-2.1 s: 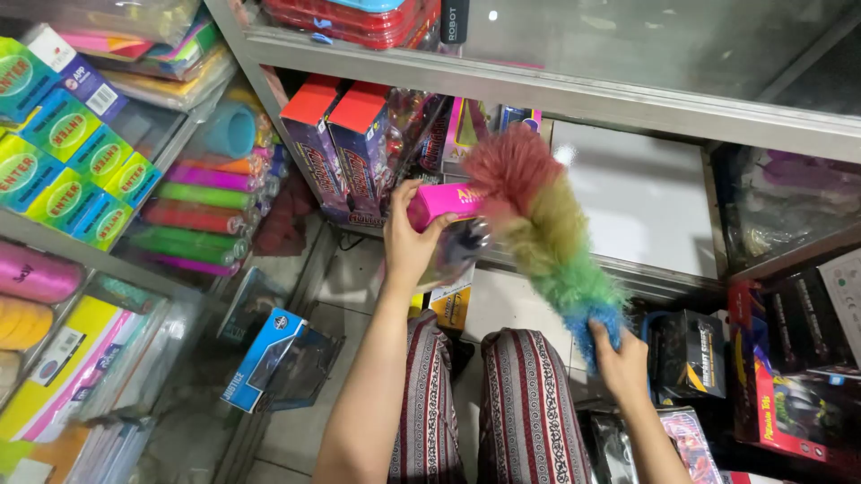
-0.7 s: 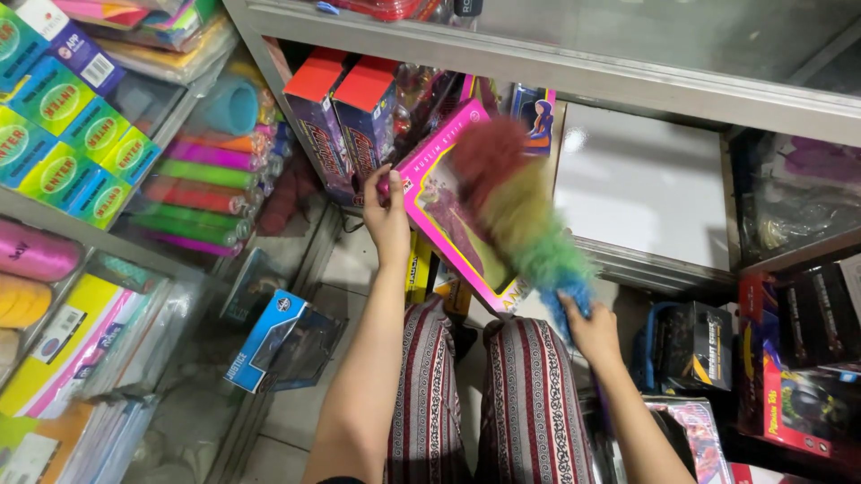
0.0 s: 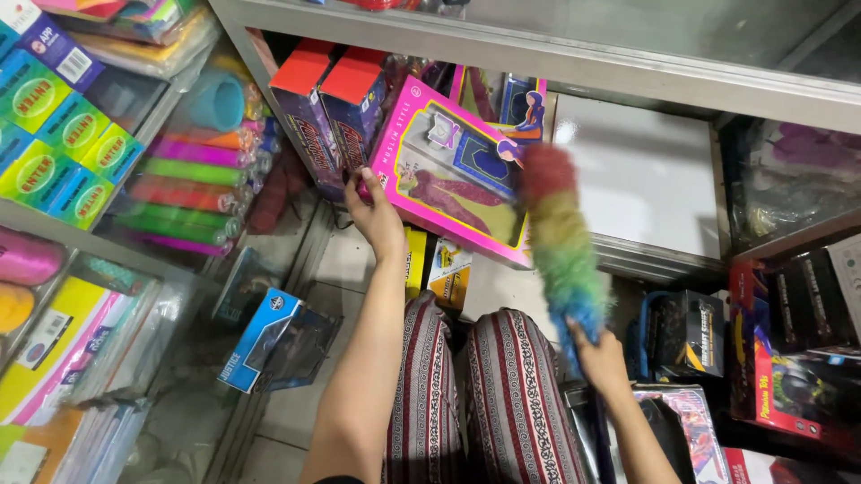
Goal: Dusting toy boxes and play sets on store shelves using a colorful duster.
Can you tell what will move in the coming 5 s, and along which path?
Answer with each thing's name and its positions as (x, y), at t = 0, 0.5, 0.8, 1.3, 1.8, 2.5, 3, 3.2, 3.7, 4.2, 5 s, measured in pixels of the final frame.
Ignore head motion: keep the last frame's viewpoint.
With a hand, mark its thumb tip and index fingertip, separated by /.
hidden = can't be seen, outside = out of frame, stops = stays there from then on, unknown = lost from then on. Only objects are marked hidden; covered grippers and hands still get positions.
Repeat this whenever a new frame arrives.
rainbow feather duster: (565, 255) (569, 282) (598, 238) (552, 262) (552, 269) (562, 266) (565, 278) (583, 260) (617, 242) (606, 265) (574, 197)
pink Annisa doll box: (455, 172) (485, 169) (468, 186) (454, 205) (457, 214) (471, 220) (472, 229) (478, 234) (497, 239) (501, 234) (513, 236)
left hand: (366, 173)/(362, 170) (349, 179)/(356, 174) (382, 172)/(352, 153) (395, 183)/(358, 164) (405, 184)/(370, 167) (408, 181)/(381, 168) (443, 190)/(414, 165) (429, 184)/(409, 165) (448, 182)/(431, 160) (445, 192)/(431, 162) (527, 220)/(476, 181)
right hand: (571, 322)/(581, 333) (579, 326)/(586, 340) (619, 294)/(624, 312) (593, 303)/(605, 309) (594, 318)/(602, 322) (591, 327)/(596, 335) (596, 339)/(602, 354) (616, 328)/(606, 338) (630, 322)/(618, 331) (620, 331)/(625, 333) (554, 299)/(582, 282)

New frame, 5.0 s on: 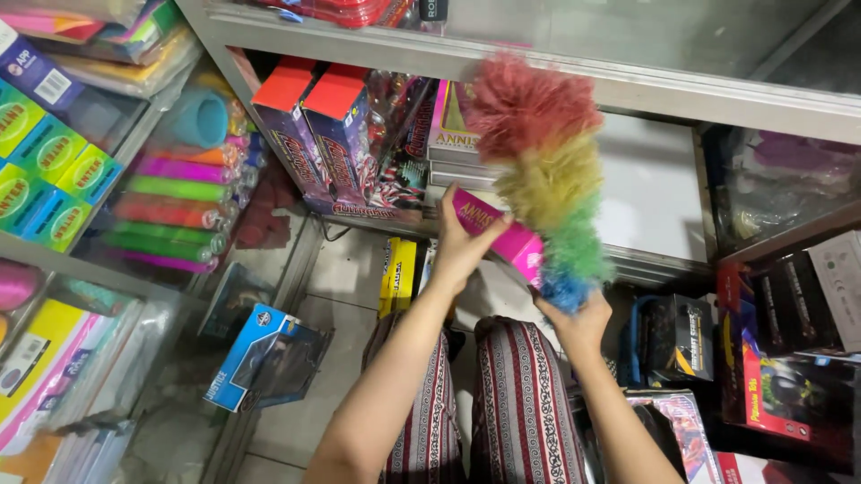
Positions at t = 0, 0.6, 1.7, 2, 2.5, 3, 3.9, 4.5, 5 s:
rainbow feather duster: (554, 195) (564, 214) (558, 218) (583, 253) (591, 249) (572, 244) (577, 251) (511, 229) (600, 233)
pink Annisa doll box: (495, 235) (490, 199) (500, 216) (504, 218) (492, 223) (491, 215) (493, 209) (493, 193) (485, 188)
left hand: (508, 219)/(457, 181) (491, 233)/(441, 160) (483, 256)/(478, 169) (483, 268)/(473, 170) (472, 262)/(484, 183) (467, 253)/(478, 174) (465, 221)/(443, 158) (440, 200)/(413, 156) (431, 200)/(405, 153)
right hand: (538, 297)/(565, 279) (573, 292)/(603, 272) (569, 307)/(568, 301) (605, 308)/(601, 307) (635, 334)/(637, 325) (601, 308)/(603, 307) (583, 306)/(597, 298) (552, 331)/(551, 307) (610, 306)/(608, 309)

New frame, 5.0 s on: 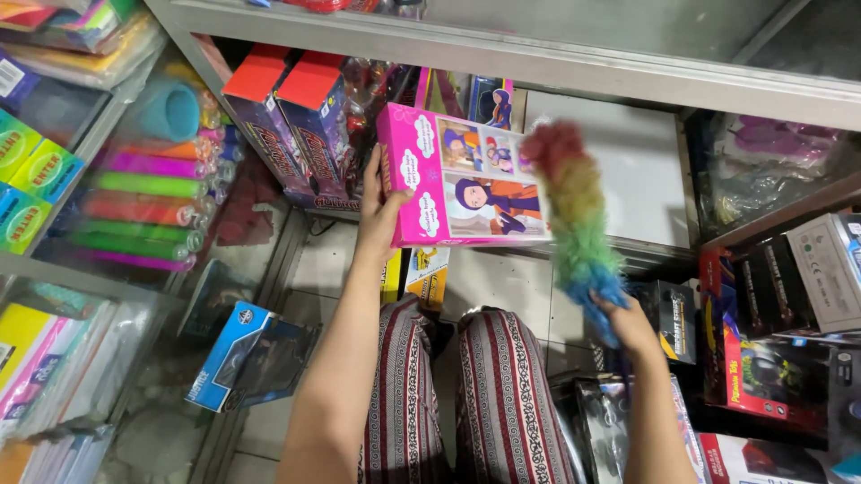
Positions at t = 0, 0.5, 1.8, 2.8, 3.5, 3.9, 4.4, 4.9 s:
rainbow feather duster: (581, 222) (546, 265) (600, 229) (582, 255) (609, 199) (595, 201) stops
pink Annisa doll box: (464, 179) (483, 173) (460, 180) (433, 170) (456, 166) (467, 184) (508, 186) (469, 197)
left hand: (410, 192)/(381, 144) (412, 195)/(385, 141) (401, 213)/(374, 145) (372, 204)/(335, 143) (389, 196)/(356, 140) (380, 193)/(365, 158) (366, 179)/(369, 162) (383, 190)/(374, 167)
right hand: (593, 294)/(591, 298) (594, 305)/(591, 298) (641, 285)/(653, 275) (631, 306)/(639, 295) (589, 272)/(618, 231) (533, 267)/(570, 230) (560, 281)/(591, 253) (533, 271)/(549, 252)

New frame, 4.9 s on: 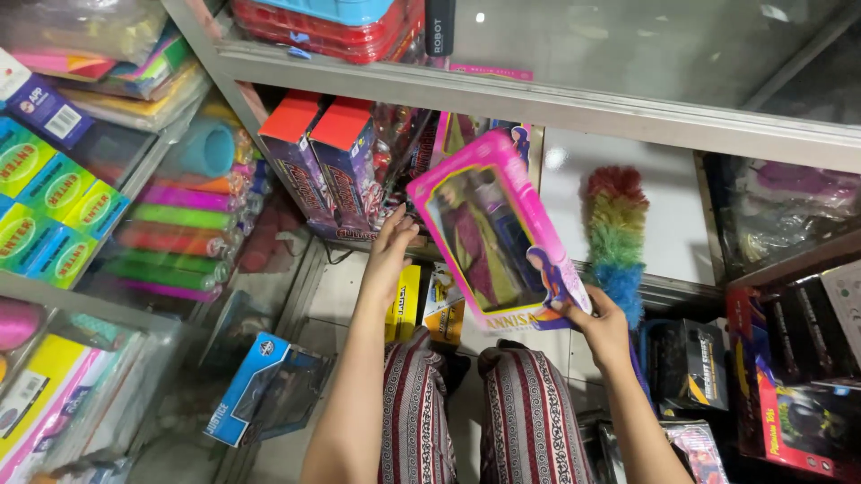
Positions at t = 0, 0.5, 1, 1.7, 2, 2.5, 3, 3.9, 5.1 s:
pink Annisa doll box: (495, 235) (493, 154) (488, 121) (489, 118) (487, 114) (482, 126) stops
left hand: (412, 229)/(403, 206) (455, 214)/(437, 189) (442, 174)/(427, 158) (438, 173)/(428, 166) (442, 174)/(424, 166) (445, 179)/(425, 163) (450, 185)/(425, 163) (432, 174)/(416, 151) (264, 371)/(238, 345)
right hand: (558, 307)/(573, 289) (545, 188)/(529, 195) (553, 171)/(534, 178) (541, 185)/(530, 182) (531, 185)/(523, 186) (532, 184)/(521, 187) (519, 182)/(525, 185) (508, 214)/(551, 187) (453, 299)/(454, 270)

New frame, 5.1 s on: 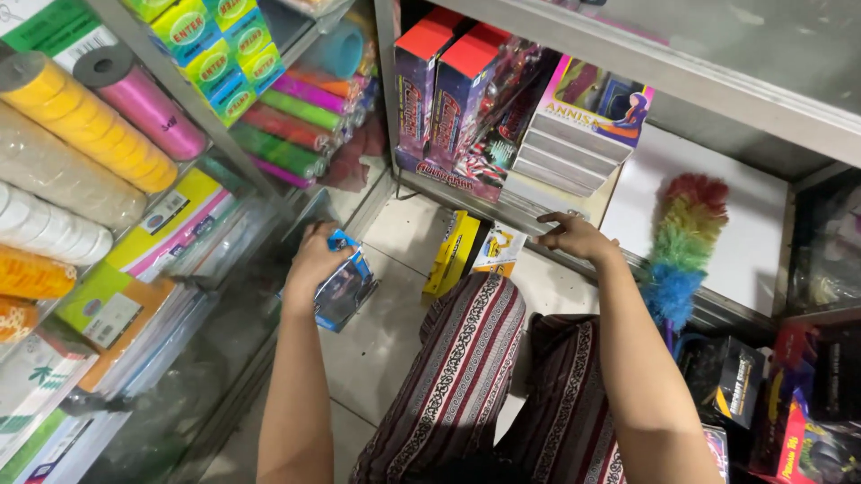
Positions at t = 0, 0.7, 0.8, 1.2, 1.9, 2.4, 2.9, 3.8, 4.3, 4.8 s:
rainbow feather duster: (683, 245) (683, 245) (683, 245) (683, 245) (683, 245) (683, 245) (683, 261) (641, 271) (626, 263) (639, 280)
blue Justice action figure box: (339, 280) (341, 279) (340, 275) (348, 274) (520, 212) (609, 217) (604, 212) (570, 184) (559, 180) (551, 160)
left hand: (353, 250)/(334, 222) (357, 280)/(323, 240) (352, 278)/(322, 245) (362, 273)/(339, 238) (551, 232)/(576, 141) (612, 152)/(598, 138) (587, 150)/(584, 146) (584, 170)/(555, 146) (575, 162)/(551, 139) (539, 138)/(520, 125)
right hand: (536, 243)/(541, 221) (524, 245)/(526, 223) (524, 247)/(527, 224) (529, 249)/(534, 225) (548, 235)/(578, 180) (643, 234)/(686, 198) (666, 286)/(719, 294) (659, 379)/(657, 380) (662, 367)/(667, 366) (658, 379)/(658, 385)

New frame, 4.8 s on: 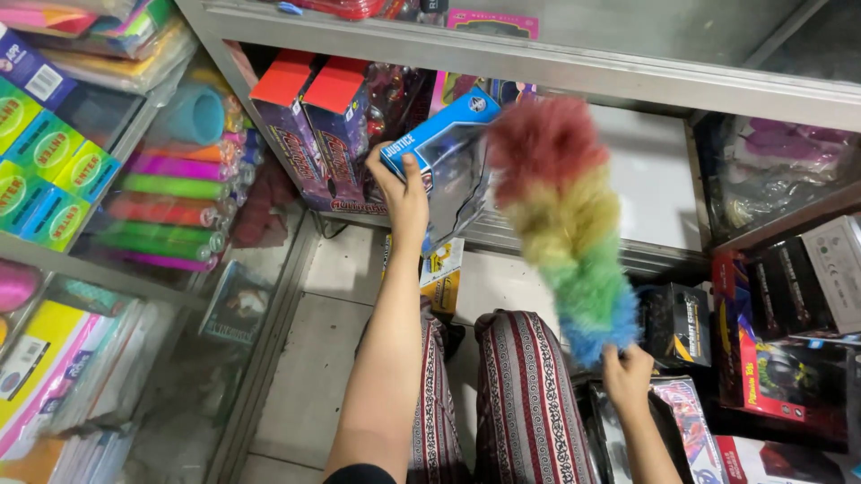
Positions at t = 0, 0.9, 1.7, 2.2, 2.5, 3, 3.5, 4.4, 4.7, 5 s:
rainbow feather duster: (572, 242) (504, 257) (531, 239) (528, 224) (511, 229) (535, 251) (524, 261) (523, 239) (524, 226) (536, 241)
blue Justice action figure box: (444, 161) (444, 150) (433, 157) (435, 158) (432, 150) (454, 158) (454, 149) (448, 120) (456, 129) (466, 137)
left hand: (408, 154)/(391, 144) (401, 145)/(381, 146) (407, 125)/(374, 126) (410, 134)/(382, 131) (411, 138)/(385, 128) (432, 141)/(399, 126) (433, 142)/(398, 121) (405, 127)/(422, 116) (370, 134)/(424, 119) (377, 128)/(431, 120)
right hand: (608, 338)/(611, 343) (578, 320)/(582, 315) (580, 317)/(589, 324) (571, 302)/(576, 296) (566, 298)/(576, 310) (559, 312)/(568, 328) (551, 323)/(562, 342) (574, 321)/(578, 332) (604, 304)/(612, 303) (627, 298)/(633, 281)

